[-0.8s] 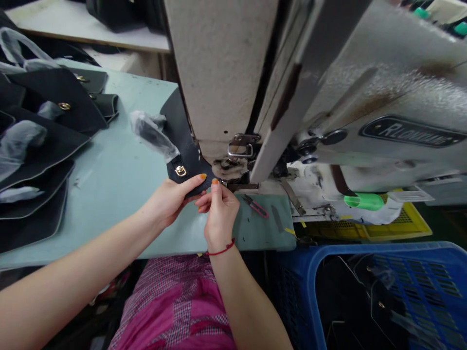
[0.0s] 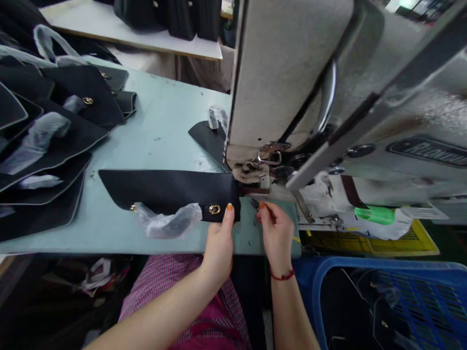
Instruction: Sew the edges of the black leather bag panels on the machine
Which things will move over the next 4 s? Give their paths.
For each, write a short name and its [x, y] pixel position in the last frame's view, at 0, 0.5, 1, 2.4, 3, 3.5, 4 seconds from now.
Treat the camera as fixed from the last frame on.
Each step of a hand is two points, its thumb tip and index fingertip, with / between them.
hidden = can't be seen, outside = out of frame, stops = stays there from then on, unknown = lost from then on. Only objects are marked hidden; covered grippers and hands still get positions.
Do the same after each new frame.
black leather bag panel with wrapped handle: [182, 176] [169, 195] [169, 195] [171, 194] [158, 200] [160, 199] [164, 186]
pink thread snips: [258, 205] [263, 207] [251, 226] [269, 210] stops
right hand: [264, 205]/[258, 205] [270, 215]/[265, 212] [245, 226]/[246, 227] [237, 206]/[230, 202] [234, 205]/[229, 217] [234, 202]/[234, 218] [235, 197]/[239, 216]

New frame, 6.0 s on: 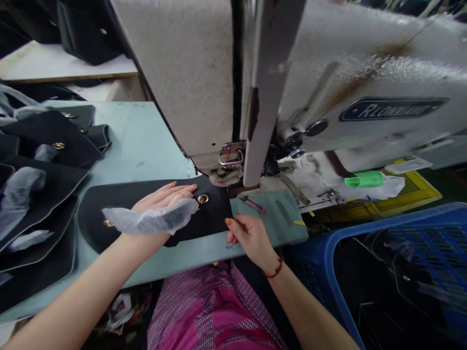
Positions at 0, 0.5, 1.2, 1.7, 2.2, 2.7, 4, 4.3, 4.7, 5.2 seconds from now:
black leather bag panel with wrapped handle: [155, 212] [163, 215] [178, 206] [175, 203] [174, 207] [172, 206] [178, 231] [185, 237] [177, 235] [231, 260]
left hand: [179, 203]/[189, 194] [192, 193]/[184, 192] [213, 230]/[210, 237] [214, 193]/[208, 218] [218, 199]/[214, 212] [219, 194]/[211, 212] [216, 189]/[225, 198] [195, 191]/[202, 186] unknown
right hand: [227, 219]/[229, 239] [225, 204]/[229, 226] [220, 192]/[226, 213] [222, 193]/[223, 212] [224, 196]/[226, 212] [234, 226]/[229, 229] [237, 217]/[233, 212] [221, 195]/[211, 207] [212, 194]/[215, 213] [220, 198]/[225, 211]

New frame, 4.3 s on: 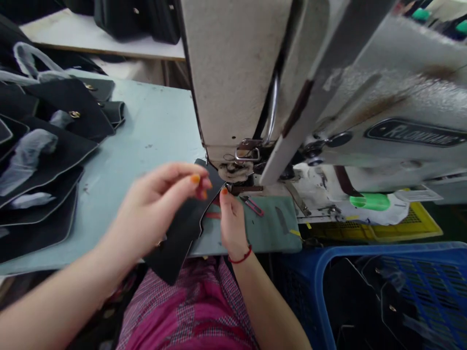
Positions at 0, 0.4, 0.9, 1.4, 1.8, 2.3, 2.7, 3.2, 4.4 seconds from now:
black leather bag panel with wrapped handle: [182, 226] [174, 222] [223, 257] [212, 246] [211, 260] [212, 260] [211, 255] [210, 243] [207, 206]
right hand: [224, 192]/[212, 201] [215, 189]/[215, 208] [223, 193]/[225, 208] [221, 246]/[217, 250] [224, 247]/[218, 256] [227, 245]/[235, 272] [229, 240]/[235, 264] [228, 220]/[236, 242] [224, 188]/[222, 207]

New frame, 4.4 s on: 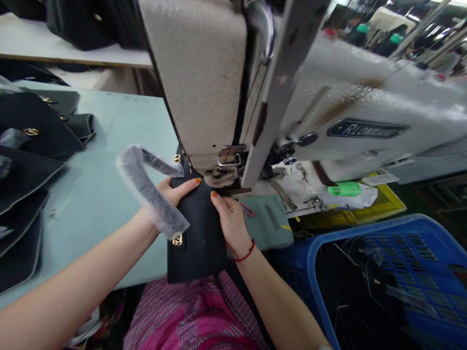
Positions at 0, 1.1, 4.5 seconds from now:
black leather bag panel with wrapped handle: [197, 214] [188, 198] [195, 207]
left hand: [200, 181]/[195, 181] [204, 179]/[203, 172] [199, 194]/[204, 191]
right hand: [212, 194]/[212, 213] [217, 192]/[212, 208] [211, 213]/[220, 230]

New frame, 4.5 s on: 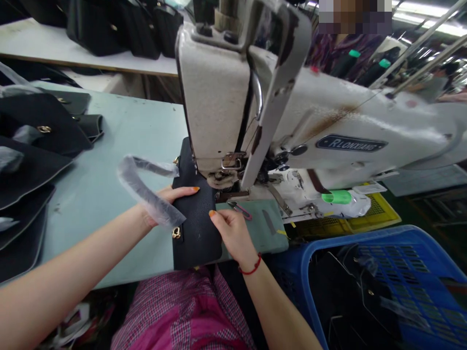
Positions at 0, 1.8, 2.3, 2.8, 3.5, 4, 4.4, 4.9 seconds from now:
black leather bag panel with wrapped handle: [196, 206] [198, 201] [201, 206] [200, 203] [197, 195] [188, 191] [198, 200] [195, 204]
right hand: [211, 212]/[218, 230] [227, 202]/[228, 213] [232, 197]/[233, 203] [230, 196]/[238, 209] [219, 198]/[221, 215] [217, 214]/[214, 228] [219, 218]/[210, 225] [220, 222]/[214, 236]

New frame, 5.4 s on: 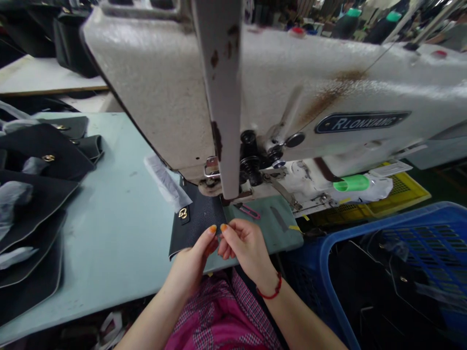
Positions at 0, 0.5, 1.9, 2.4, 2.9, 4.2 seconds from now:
black leather bag panel with wrapped handle: [197, 209] [191, 205] [171, 201] [168, 226] [165, 231] [147, 238]
left hand: [214, 227]/[215, 235] [212, 212]/[213, 218] [208, 197]/[212, 210] [222, 265]/[229, 265] [206, 192]/[204, 175] [186, 234]/[192, 223]
right hand: [222, 224]/[224, 241] [218, 209]/[217, 223] [220, 231]/[219, 243] [221, 208]/[223, 225] [212, 212]/[217, 229] [223, 239]/[224, 255]

